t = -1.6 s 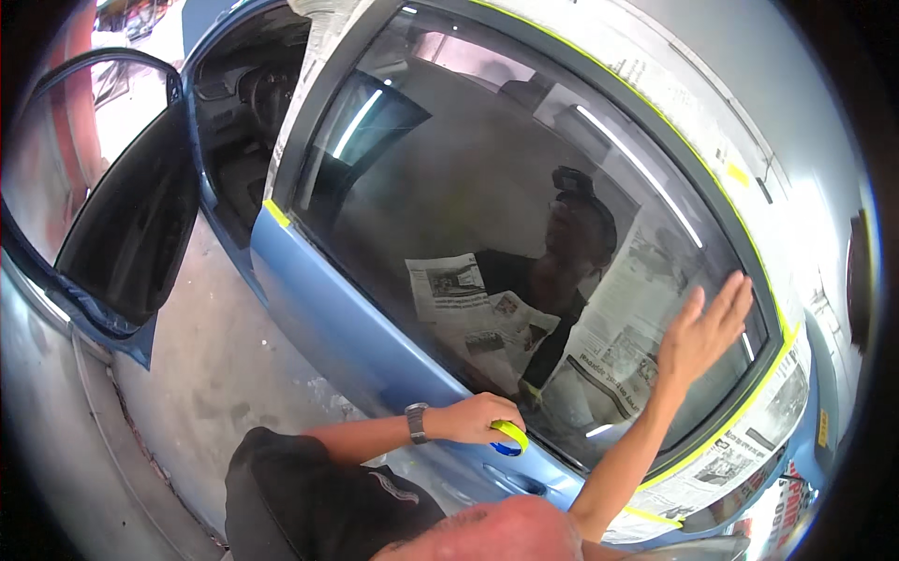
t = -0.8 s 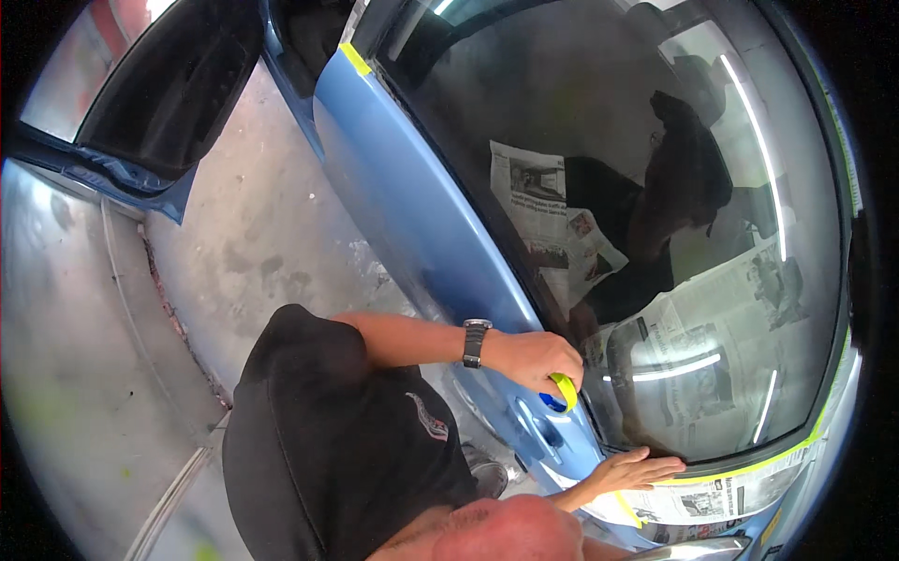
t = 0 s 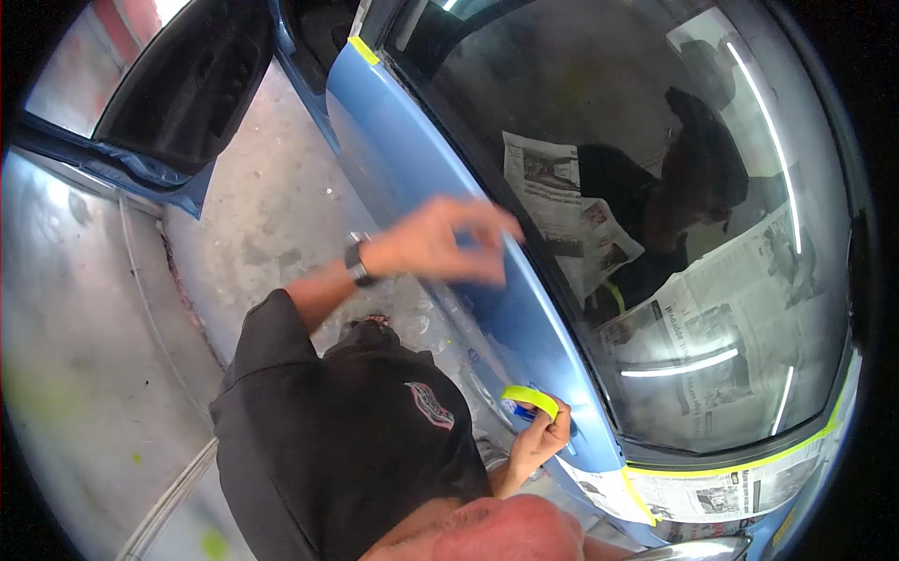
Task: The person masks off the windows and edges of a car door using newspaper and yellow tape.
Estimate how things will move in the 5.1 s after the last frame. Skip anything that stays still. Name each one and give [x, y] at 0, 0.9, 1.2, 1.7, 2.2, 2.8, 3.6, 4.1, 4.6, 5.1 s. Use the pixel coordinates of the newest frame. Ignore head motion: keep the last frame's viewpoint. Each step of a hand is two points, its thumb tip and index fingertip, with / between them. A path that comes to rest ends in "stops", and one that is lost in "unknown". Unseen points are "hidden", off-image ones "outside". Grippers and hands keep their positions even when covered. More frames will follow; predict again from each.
roll of yellow masking tape: [530, 404] [508, 389] [504, 387] [504, 385] [501, 387] [520, 441] [519, 451] [508, 459] [506, 471] [508, 470]
left hand: [488, 260]/[502, 233] [377, 44]/[367, 43] [383, 22]/[376, 21] outside unknown
right hand: [549, 404]/[541, 399] [519, 399]/[517, 390] [518, 395]/[515, 385] [519, 394]/[516, 384] [512, 394]/[513, 387] [526, 446]/[529, 440] [523, 458]/[531, 452] [512, 464]/[518, 459] [512, 475]/[516, 471] [512, 475]/[518, 470]

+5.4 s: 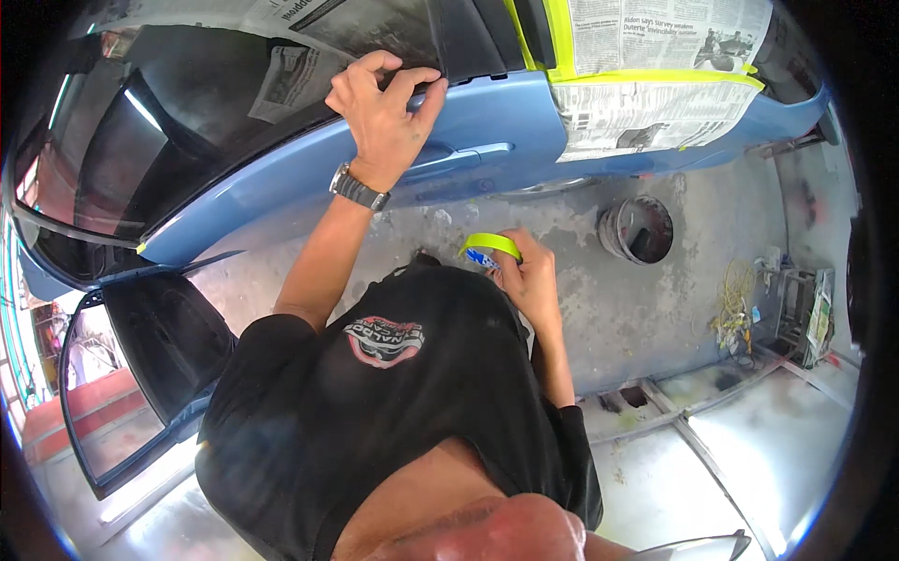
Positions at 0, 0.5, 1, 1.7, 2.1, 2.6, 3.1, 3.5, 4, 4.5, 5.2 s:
roll of yellow masking tape: [489, 251] [485, 243] [547, 261] [537, 260] [539, 260] [541, 276] [520, 268] [521, 268] [510, 269] [511, 269] [546, 262]
left hand: [441, 85]/[438, 76] [409, 74]/[406, 60] [403, 81]/[403, 67] [407, 85]/[410, 64] [408, 86]/[413, 66] [434, 101]/[441, 78] [441, 103]/[452, 83] [443, 103]/[448, 77] [444, 104]/[453, 73] [448, 106]/[455, 77] [529, 209]/[535, 216]
right hand: [502, 249]/[501, 240] [491, 251]/[498, 239] [551, 266]/[555, 259] [543, 265]/[548, 258] [545, 264]/[550, 257] [556, 272]/[552, 266] [535, 263]/[530, 256] [535, 262]/[531, 258] [525, 263]/[521, 258] [525, 263]/[519, 256] [579, 272]/[573, 272]

